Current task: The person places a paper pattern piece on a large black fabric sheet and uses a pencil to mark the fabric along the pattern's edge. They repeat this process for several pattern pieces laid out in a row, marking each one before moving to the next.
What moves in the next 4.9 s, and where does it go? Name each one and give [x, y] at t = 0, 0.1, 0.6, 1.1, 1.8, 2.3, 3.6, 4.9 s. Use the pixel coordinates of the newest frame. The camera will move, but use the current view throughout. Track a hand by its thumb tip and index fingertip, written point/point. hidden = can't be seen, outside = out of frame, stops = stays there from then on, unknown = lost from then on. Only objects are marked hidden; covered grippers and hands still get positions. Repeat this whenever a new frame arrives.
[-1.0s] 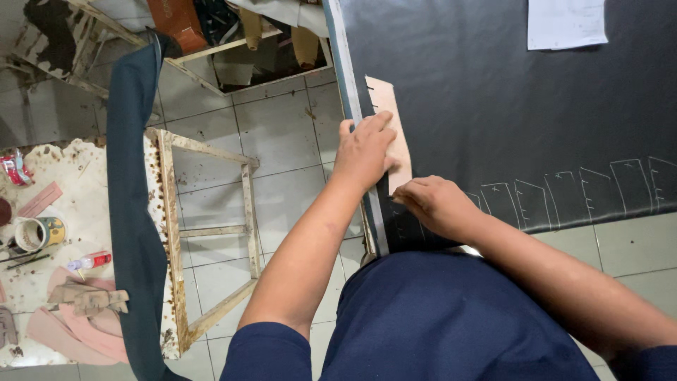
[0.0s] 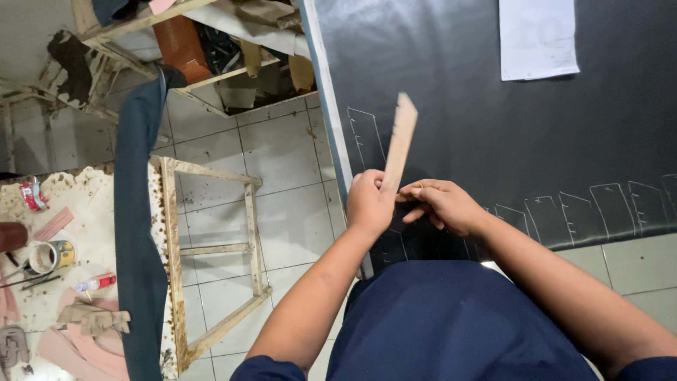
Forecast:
pink paper pattern piece: [399, 145] [430, 147] [405, 167] [402, 158] stops
pencil: [406, 196] [412, 192] [440, 173] [427, 180] [429, 182] [431, 182] [432, 180] [386, 135]
left hand: [390, 180]/[386, 178] [395, 180]/[397, 174] [390, 171]/[390, 142] [400, 204]/[392, 158] [401, 205]/[393, 159] [401, 203]/[394, 159] [402, 199]/[410, 187] [419, 196]/[413, 180]
right hand: [420, 188]/[405, 193] [431, 184]/[415, 191] [425, 186]/[424, 186] [424, 196]/[418, 166] [425, 202]/[416, 167] [425, 202]/[417, 167] [425, 191]/[421, 166] [386, 139]/[389, 136]

